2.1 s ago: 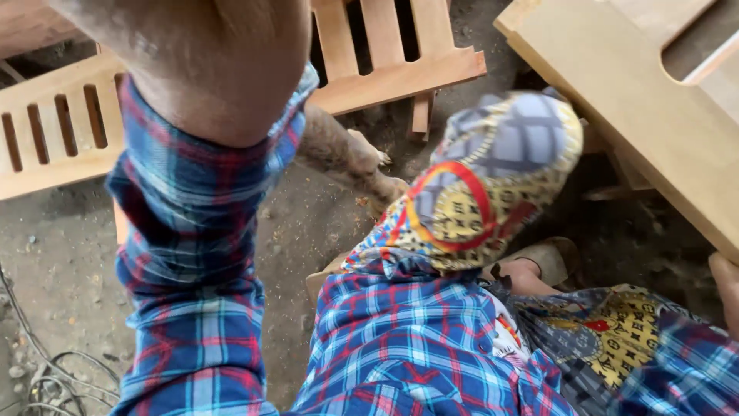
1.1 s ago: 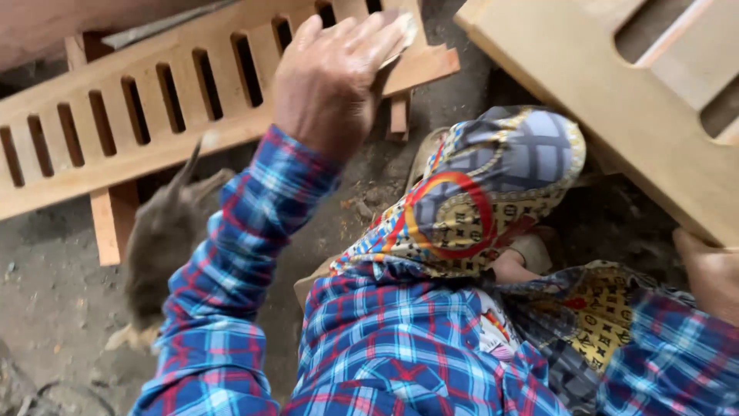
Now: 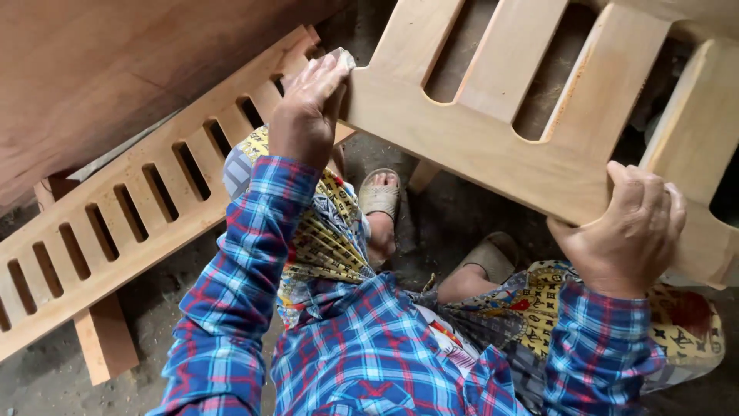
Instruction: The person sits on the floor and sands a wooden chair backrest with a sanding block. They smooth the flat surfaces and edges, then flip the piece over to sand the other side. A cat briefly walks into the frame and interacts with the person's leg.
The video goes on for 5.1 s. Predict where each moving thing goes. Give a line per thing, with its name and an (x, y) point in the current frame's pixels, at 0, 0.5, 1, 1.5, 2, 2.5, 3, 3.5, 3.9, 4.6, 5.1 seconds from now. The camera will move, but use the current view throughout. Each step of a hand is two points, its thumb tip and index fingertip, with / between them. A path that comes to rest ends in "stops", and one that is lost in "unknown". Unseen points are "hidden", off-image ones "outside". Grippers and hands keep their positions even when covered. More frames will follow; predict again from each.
short slatted wooden backrest: (566, 81) (561, 76) (550, 76) (544, 85) (542, 81) (541, 80) (539, 86) (517, 78) (478, 74) (475, 76) (485, 74)
sandpaper sanding block: (337, 65) (511, 161) (517, 156) (491, 148) (684, 196) (669, 189) (442, 161) (665, 208) (350, 93) (403, 112) (480, 146)
left hand: (340, 87)/(348, 61) (507, 169)/(519, 159) (538, 195)/(549, 145) (408, 94)/(419, 49) (381, 75)/(376, 45) (374, 74)/(375, 44) (372, 75)/(372, 46) (336, 60)/(333, 29) (259, 51)/(307, 28) (273, 50)/(341, 34) (272, 51)/(333, 33)
right hand: (558, 214)/(615, 171) (541, 200)/(616, 165) (536, 221)/(617, 145) (449, 177)/(478, 125) (646, 204)/(679, 187) (636, 208)/(653, 176) (394, 186)/(417, 142) (633, 217)/(669, 191) (326, 126)/(331, 84) (376, 150)/(385, 110) (442, 181)/(465, 145)

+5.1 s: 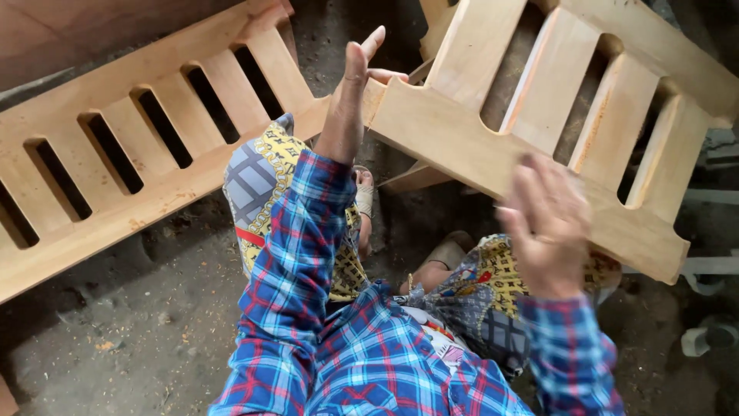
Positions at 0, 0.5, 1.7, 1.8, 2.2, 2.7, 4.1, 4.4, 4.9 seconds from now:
short slatted wooden backrest: (577, 113) (585, 112) (584, 129) (585, 131) (584, 135) (594, 132) (604, 131) (608, 130) (607, 124)
sandpaper sanding block: (543, 176) (526, 161) (662, 248) (622, 224) (644, 230) (532, 215) (497, 140) (500, 138) (387, 109)
left hand: (351, 46)/(383, 28) (491, 164)/(497, 131) (484, 155)/(500, 120) (485, 154)/(498, 117) (489, 150)/(501, 119) (485, 180)/(525, 136) (492, 156)/(516, 147) (513, 167)/(533, 147) (408, 137)/(414, 100)
right hand: (504, 206)/(518, 170) (490, 187)/(508, 153) (595, 249)/(672, 230) (538, 235)/(616, 202) (613, 249)/(637, 213) (522, 225)/(511, 208) (552, 228)/(611, 176) stops

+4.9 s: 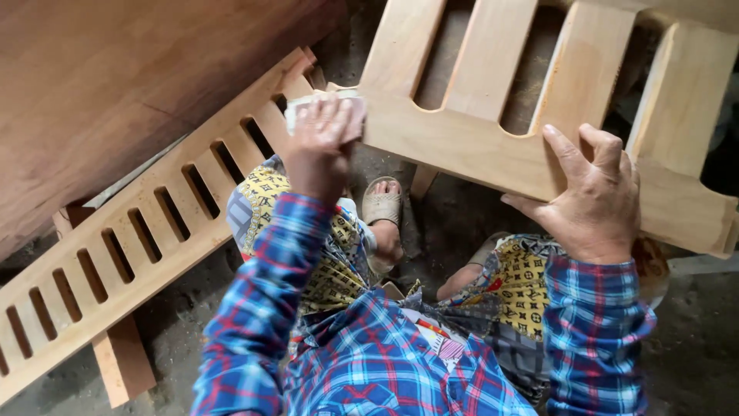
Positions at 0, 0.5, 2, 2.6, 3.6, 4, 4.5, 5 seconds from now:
short slatted wooden backrest: (533, 83) (533, 86) (533, 80) (531, 82) (534, 81) (535, 81) (538, 81) (555, 94)
sandpaper sanding block: (327, 116) (335, 117) (346, 113) (319, 94) (348, 94) (353, 100) (356, 104) (402, 127)
left hand: (354, 136)/(348, 104) (360, 133)/(369, 111) (383, 127)/(373, 96) (334, 115)/(322, 86) (383, 111)/(369, 78) (383, 126)/(376, 85) (388, 127)/(379, 87) (419, 155)/(432, 122)
right hand: (507, 203)/(551, 133) (507, 204)/(549, 135) (503, 198)/(550, 132) (504, 199)/(550, 132) (504, 194)/(555, 135) (524, 191)/(555, 139) (486, 188)/(479, 135) (523, 203)/(509, 157)

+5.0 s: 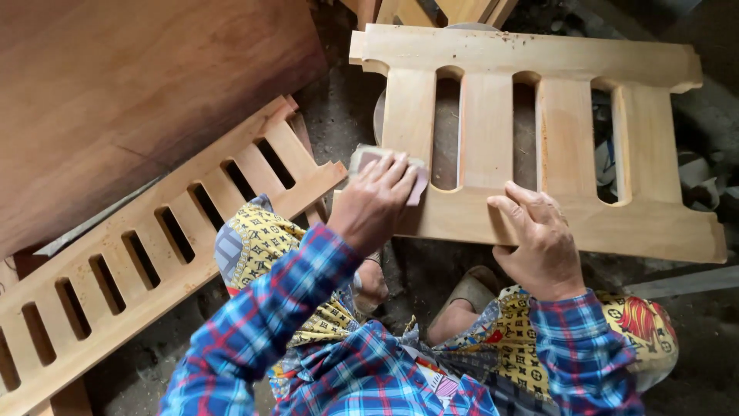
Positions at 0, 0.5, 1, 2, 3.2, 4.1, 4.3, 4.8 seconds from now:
short slatted wooden backrest: (525, 144) (524, 143) (528, 141) (519, 145) (522, 148) (541, 150) (540, 151) (533, 154)
sandpaper sanding block: (389, 172) (395, 152) (408, 102) (378, 182) (388, 208) (404, 105) (400, 129) (403, 122)
left hand: (405, 198)/(417, 168) (412, 176)/(421, 145) (415, 120)/(434, 98) (403, 210)/(401, 173) (406, 237)/(412, 196) (415, 127)/(428, 98) (409, 153)/(425, 122) (411, 143)/(433, 112)
right hand: (505, 243)/(490, 201) (494, 243)/(496, 185) (488, 235)/(497, 187) (465, 282)/(461, 271) (407, 236)/(412, 229) (459, 240)/(428, 245) (453, 238)/(444, 231) (454, 246)/(448, 228)

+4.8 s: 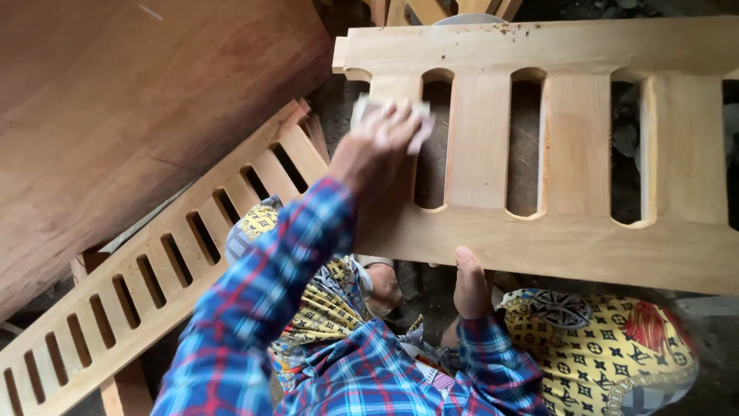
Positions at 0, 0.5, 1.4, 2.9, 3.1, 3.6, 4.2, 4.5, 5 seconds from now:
short slatted wooden backrest: (529, 150) (527, 151) (529, 154) (525, 148) (523, 148) (523, 149) (516, 151) (511, 154) (519, 139)
sandpaper sanding block: (394, 121) (369, 201) (397, 109) (408, 85) (386, 169) (387, 96) (383, 112) (378, 123) (378, 199)
left hand: (404, 143)/(424, 109) (382, 228)/(395, 196) (399, 120)/(418, 103) (423, 108)/(436, 73) (404, 196)/(419, 163) (391, 115)/(411, 85) (399, 136)/(408, 104) (396, 148)/(405, 113) (387, 223)/(405, 192)
right hand: (455, 247)/(450, 228) (467, 251)/(444, 250) (466, 248)/(442, 264) (468, 266)/(457, 255) (451, 261)/(457, 247) (449, 264)/(454, 256) (451, 255)/(438, 249) (455, 254)/(428, 260) (498, 252)/(481, 239)

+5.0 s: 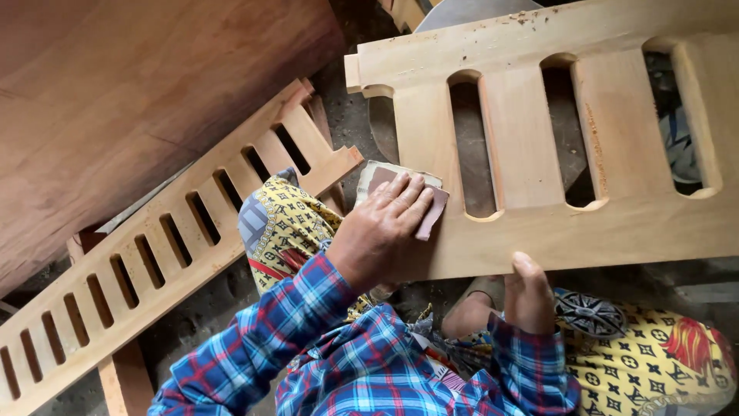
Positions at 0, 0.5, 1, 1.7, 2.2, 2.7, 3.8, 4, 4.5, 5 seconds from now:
short slatted wooden backrest: (566, 139) (576, 146) (581, 149) (572, 146) (574, 144) (570, 142) (584, 152) (581, 147) stops
sandpaper sanding block: (403, 196) (415, 119) (447, 123) (447, 105) (438, 102) (436, 196) (451, 124) (458, 212) (545, 249) (414, 220)
left hand: (412, 223)/(433, 191) (425, 136)/(442, 108) (457, 132)/(473, 131) (456, 135)/(474, 117) (438, 116)/(466, 102) (446, 211)/(465, 206) (467, 156)/(484, 129) (463, 234)/(491, 219) (449, 275)/(443, 229) (414, 268)/(406, 249)
right hand: (526, 257)/(508, 242) (517, 268)/(509, 241) (523, 272)/(514, 224) (519, 272)/(507, 230) (515, 269)/(507, 232) (519, 268)/(519, 221) (524, 282)/(471, 295) (506, 314)/(498, 276) (524, 250)/(537, 235) (409, 233)/(390, 220)

